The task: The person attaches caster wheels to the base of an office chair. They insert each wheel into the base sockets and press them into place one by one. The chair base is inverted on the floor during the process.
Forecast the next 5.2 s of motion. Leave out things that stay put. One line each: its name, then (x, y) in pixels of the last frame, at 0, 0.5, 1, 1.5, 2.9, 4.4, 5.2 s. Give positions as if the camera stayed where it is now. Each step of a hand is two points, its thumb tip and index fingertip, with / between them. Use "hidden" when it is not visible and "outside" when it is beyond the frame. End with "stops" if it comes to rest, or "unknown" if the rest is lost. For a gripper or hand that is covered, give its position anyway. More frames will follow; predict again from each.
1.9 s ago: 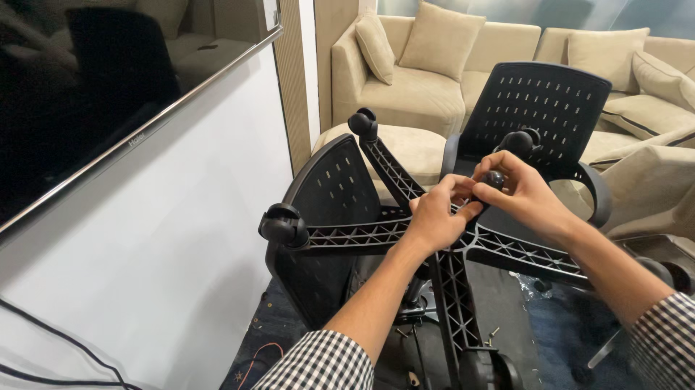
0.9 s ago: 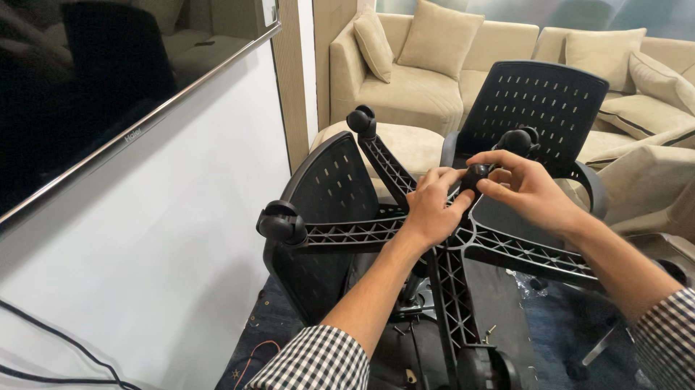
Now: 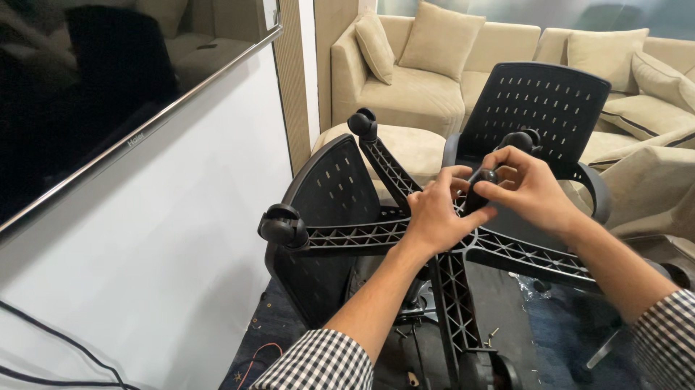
left hand: (488, 214)/(464, 175) (484, 213)/(472, 187) (480, 215)/(467, 182) (468, 200)/(450, 174) (477, 203)/(464, 182) (482, 212)/(461, 179) (482, 207)/(469, 176)

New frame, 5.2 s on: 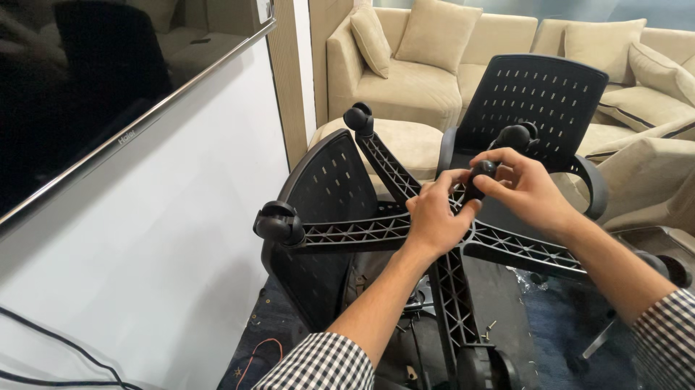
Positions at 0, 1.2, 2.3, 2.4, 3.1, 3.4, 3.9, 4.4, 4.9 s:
left hand: (481, 202)/(469, 172) (480, 204)/(477, 186) (483, 203)/(468, 176) (486, 213)/(472, 183) (481, 203)/(469, 176) (469, 198)/(466, 176) (460, 197)/(460, 173) (476, 198)/(468, 176) (483, 211)/(472, 185)

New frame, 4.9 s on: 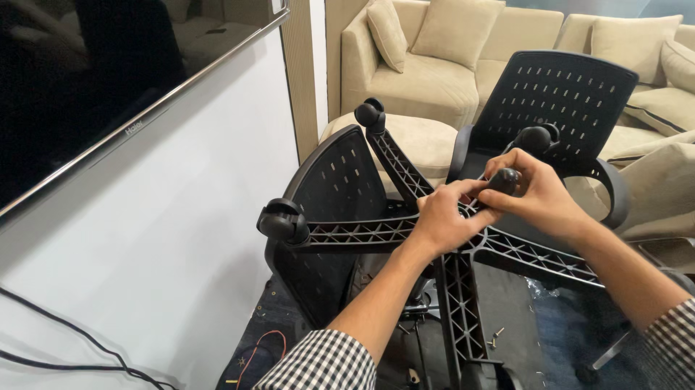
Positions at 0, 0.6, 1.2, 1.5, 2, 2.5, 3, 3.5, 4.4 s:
left hand: (495, 217)/(484, 189) (499, 223)/(485, 187) (497, 219)/(485, 191) (495, 210)/(490, 182) (500, 219)/(490, 186) (502, 228)/(492, 192) (491, 207)/(487, 178) (491, 208)/(483, 180) (484, 202)/(477, 174)
right hand: (486, 196)/(491, 177) (479, 199)/(495, 178) (483, 206)/(495, 184) (490, 201)/(496, 181) (490, 196)/(492, 186) (488, 209)/(501, 186) (489, 206)/(486, 179) (490, 204)/(485, 181) (488, 185)/(477, 169)

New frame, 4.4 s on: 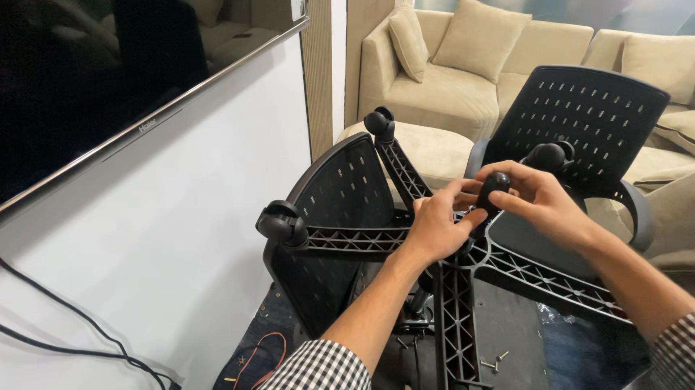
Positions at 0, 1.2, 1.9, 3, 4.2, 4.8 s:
black-handled screwdriver: (491, 195) (493, 198) (497, 202) (491, 199) (511, 215) (506, 205)
left hand: (488, 217)/(482, 187) (493, 224)/(480, 190) (492, 218)/(490, 192) (493, 231)/(480, 189) (447, 291)/(462, 219) (509, 230)/(491, 202)
right hand: (492, 200)/(482, 183) (490, 208)/(486, 188) (504, 203)/(490, 189) (487, 205)/(490, 182) (521, 206)/(524, 185) (513, 219)/(506, 192)

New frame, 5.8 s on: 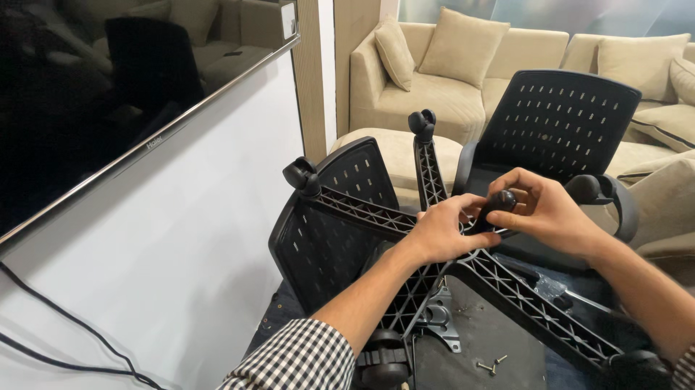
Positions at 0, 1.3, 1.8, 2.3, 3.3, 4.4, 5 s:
black-handled screwdriver: (494, 209) (483, 205) (480, 207) (488, 205) (491, 203) (490, 202) (479, 194)
left hand: (491, 243)/(482, 209) (488, 236)/(473, 203) (487, 235)/(471, 205) (481, 226)/(476, 201) (483, 217)/(480, 194) (490, 222)/(474, 195) (487, 211)/(474, 185)
right hand: (492, 215)/(490, 194) (485, 211)/(480, 193) (478, 217)/(475, 192) (482, 211)/(483, 189) (488, 211)/(476, 200) (487, 213)/(486, 186) (490, 203)/(474, 180)

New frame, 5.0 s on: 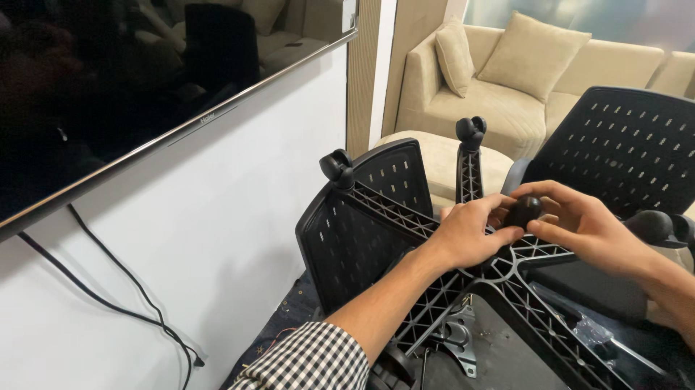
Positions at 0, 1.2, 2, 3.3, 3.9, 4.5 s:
black-handled screwdriver: (520, 216) (525, 221) (529, 226) (533, 225) (526, 223) (537, 225)
left hand: (526, 235)/(516, 206) (526, 232)/(517, 202) (535, 245)/(530, 209) (531, 240)/(526, 210) (526, 253)/(514, 207) (529, 242)/(520, 207)

